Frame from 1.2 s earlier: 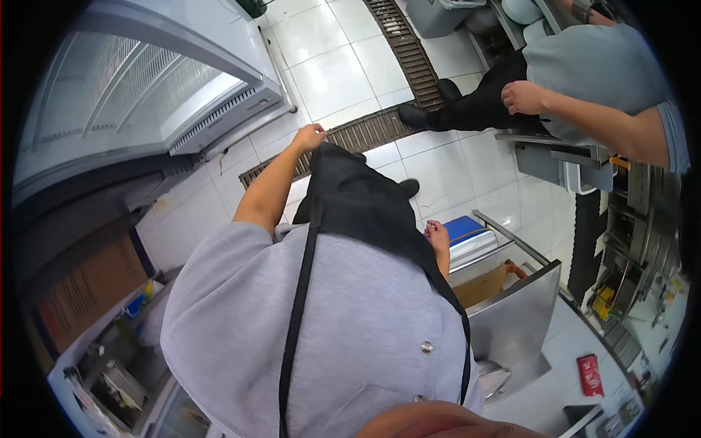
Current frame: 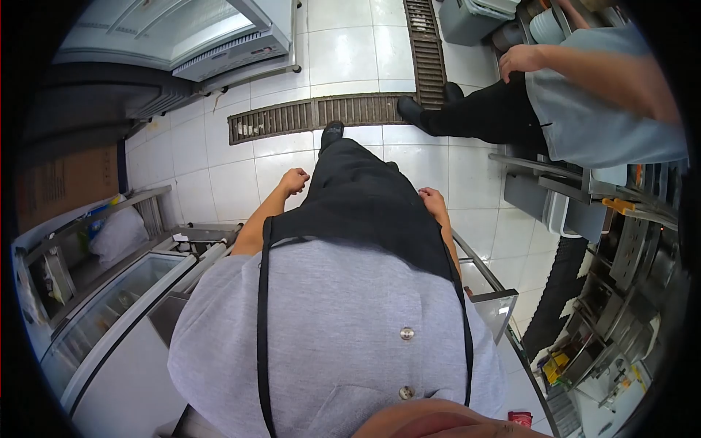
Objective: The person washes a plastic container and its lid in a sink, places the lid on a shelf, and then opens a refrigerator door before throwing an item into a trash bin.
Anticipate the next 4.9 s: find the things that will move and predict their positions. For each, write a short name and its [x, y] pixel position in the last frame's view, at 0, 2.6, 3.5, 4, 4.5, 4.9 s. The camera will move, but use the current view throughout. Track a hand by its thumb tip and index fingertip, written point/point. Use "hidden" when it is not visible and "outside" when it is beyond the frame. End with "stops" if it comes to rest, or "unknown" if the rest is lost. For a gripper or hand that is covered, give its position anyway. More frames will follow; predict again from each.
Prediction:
glass refrigerator door: [164, 27] hidden hidden hidden [125, 55] [135, 33]

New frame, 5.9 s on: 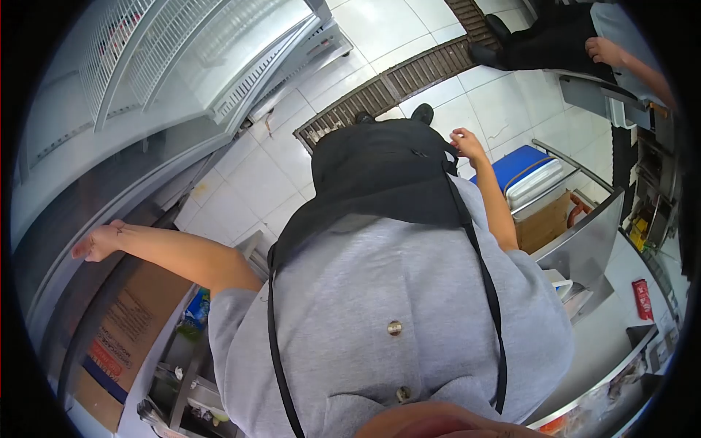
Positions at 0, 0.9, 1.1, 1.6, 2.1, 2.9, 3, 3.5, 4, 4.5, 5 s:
glass refrigerator door: [137, 104] [155, 18] stops
left hand: [71, 252]/[84, 252] [213, 146]/[206, 148] [356, 156]/[351, 152] [408, 104]/[402, 100] [423, 68]/[423, 65] [572, 107]/[567, 103] [579, 113]/[573, 108] [624, 129]/[620, 122] [658, 146]/[656, 142] [662, 141]/[659, 136] [663, 137]/[660, 133]
right hand: [450, 134]/[451, 134] [480, 161]/[481, 161] [474, 169]/[474, 168] [498, 155]/[498, 151] [511, 170]/[512, 167] [583, 176]/[581, 176] [601, 174]/[600, 173] [625, 149]/[623, 146] [635, 154]/[632, 151] [648, 146]/[646, 142] [643, 143]/[641, 139]

